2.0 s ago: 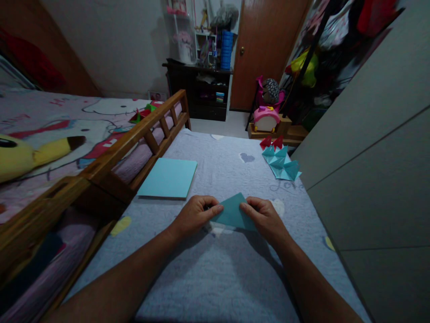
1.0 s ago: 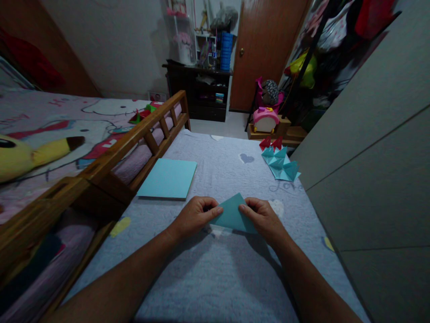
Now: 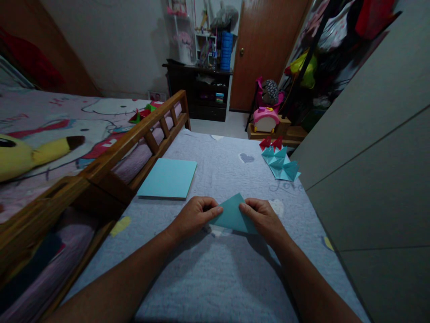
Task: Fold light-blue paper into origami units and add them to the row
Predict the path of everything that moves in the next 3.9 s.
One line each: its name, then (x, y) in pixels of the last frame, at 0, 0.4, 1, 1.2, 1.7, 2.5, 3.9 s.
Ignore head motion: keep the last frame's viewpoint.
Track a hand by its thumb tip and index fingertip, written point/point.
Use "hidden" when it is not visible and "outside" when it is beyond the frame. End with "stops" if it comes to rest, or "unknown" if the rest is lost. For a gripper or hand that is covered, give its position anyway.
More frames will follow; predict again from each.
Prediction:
left hand: (225, 209)/(217, 218) (224, 209)/(217, 219) (224, 209)/(216, 220) (223, 208)/(215, 221) (220, 211)/(214, 220) (228, 222)/(229, 222) (226, 222)/(232, 220)

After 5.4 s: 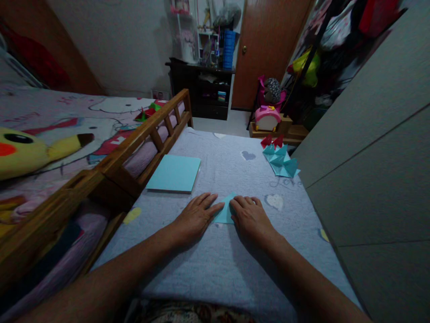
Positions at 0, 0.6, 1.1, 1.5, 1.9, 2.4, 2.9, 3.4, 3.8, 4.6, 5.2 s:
light-blue origami paper sheet: (226, 211) (223, 211) (227, 211) (232, 210) (232, 211) (233, 211) (228, 210) (231, 210) (233, 198) (235, 217) (233, 217)
left hand: (212, 215)/(223, 205) (202, 222)/(214, 214) (207, 229)/(214, 223) (199, 231)/(207, 226) (197, 231)/(205, 226) (200, 223)/(205, 221) (215, 221)/(214, 209) (214, 218)/(220, 204) (218, 202)/(218, 207) (215, 219)/(216, 222) (212, 215)/(212, 219)
right hand: (233, 214)/(230, 208) (219, 215)/(228, 194) (228, 217)/(230, 190) (248, 218)/(250, 193) (263, 221)/(264, 197) (273, 222)/(266, 198) (239, 215)/(239, 191) (244, 204)/(242, 205) (251, 199)/(249, 184) (255, 206)/(244, 206) (247, 213)/(230, 203)

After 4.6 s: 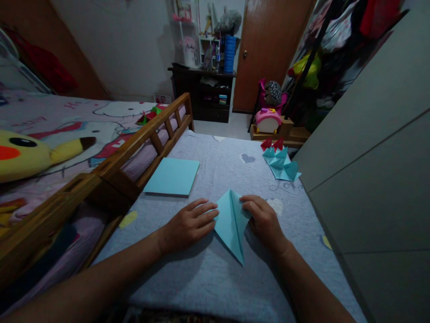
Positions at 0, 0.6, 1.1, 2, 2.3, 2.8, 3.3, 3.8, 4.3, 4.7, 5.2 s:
light-blue origami paper sheet: (232, 223) (231, 222) (229, 222) (229, 204) (229, 205) (231, 201) stops
left hand: (211, 224)/(213, 227) (209, 220)/(210, 224) (211, 224)/(218, 224) (213, 209)/(223, 202) (217, 210)/(220, 206) (232, 226)/(237, 210) (229, 218)/(236, 205) (229, 216)/(235, 204) stops
right hand: (253, 211)/(242, 211) (246, 218)/(228, 207) (244, 228)/(228, 216) (244, 206)/(241, 202) (243, 206)/(237, 204) (242, 205)/(237, 204) (245, 209)/(241, 205) stops

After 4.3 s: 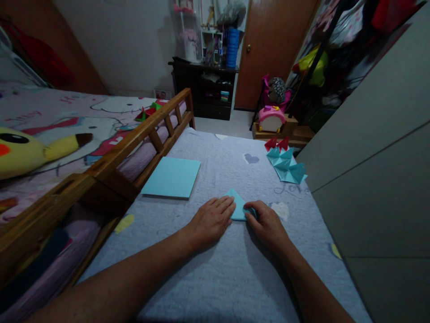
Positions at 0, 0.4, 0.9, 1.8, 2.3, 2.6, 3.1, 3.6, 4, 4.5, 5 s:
left hand: (231, 221)/(237, 206) (232, 220)/(237, 206) (231, 220)/(236, 205) (232, 220)/(236, 207) (225, 218)/(227, 210) (223, 216)/(225, 210) (226, 223)/(229, 220) (225, 225)/(232, 215) stops
right hand: (247, 214)/(244, 209) (247, 214)/(244, 209) (247, 213)/(243, 209) (235, 221)/(230, 218) stops

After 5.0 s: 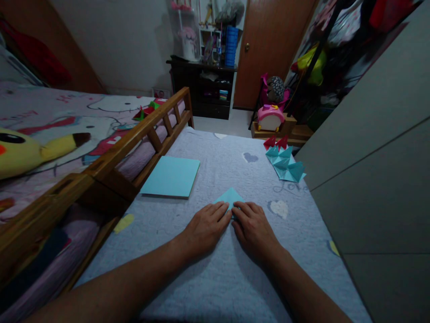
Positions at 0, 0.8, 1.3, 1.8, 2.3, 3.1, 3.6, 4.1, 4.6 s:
light-blue origami paper sheet: (230, 198) (230, 197) (230, 198) (226, 205) (228, 204) (226, 205) (229, 205) stops
left hand: (223, 223)/(233, 213) (226, 224)/(234, 215) (223, 225)/(232, 214) (214, 243)/(211, 218) (210, 231)/(214, 215) (196, 225)/(195, 216) (214, 237)/(219, 220) stops
right hand: (234, 221)/(229, 214) (234, 219)/(228, 209) (235, 219)/(228, 210) (233, 220)/(228, 209) (219, 242)/(217, 214) (218, 245)/(218, 218) (220, 242)/(219, 217) (239, 242)/(237, 218) (257, 242)/(253, 218)

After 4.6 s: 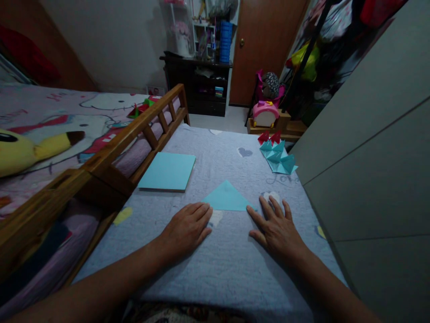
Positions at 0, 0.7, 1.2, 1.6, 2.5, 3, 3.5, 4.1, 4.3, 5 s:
light-blue origami paper sheet: (226, 198) (226, 198) (225, 199) (233, 208) (229, 206) (229, 206) (230, 204) (230, 197) stops
left hand: (209, 226)/(215, 213) (207, 211)/(207, 188) (211, 210)/(213, 189) (211, 212)/(214, 217) (207, 213)/(214, 211) (212, 216)/(217, 217) unknown
right hand: (251, 230)/(247, 208) (253, 214)/(250, 196) (250, 207)/(243, 203) (256, 201)/(252, 203) (251, 209)/(239, 203) (246, 210)/(235, 205) (252, 214)/(242, 207) (247, 201)/(249, 205) (247, 200)/(249, 189) (246, 200)/(245, 196)

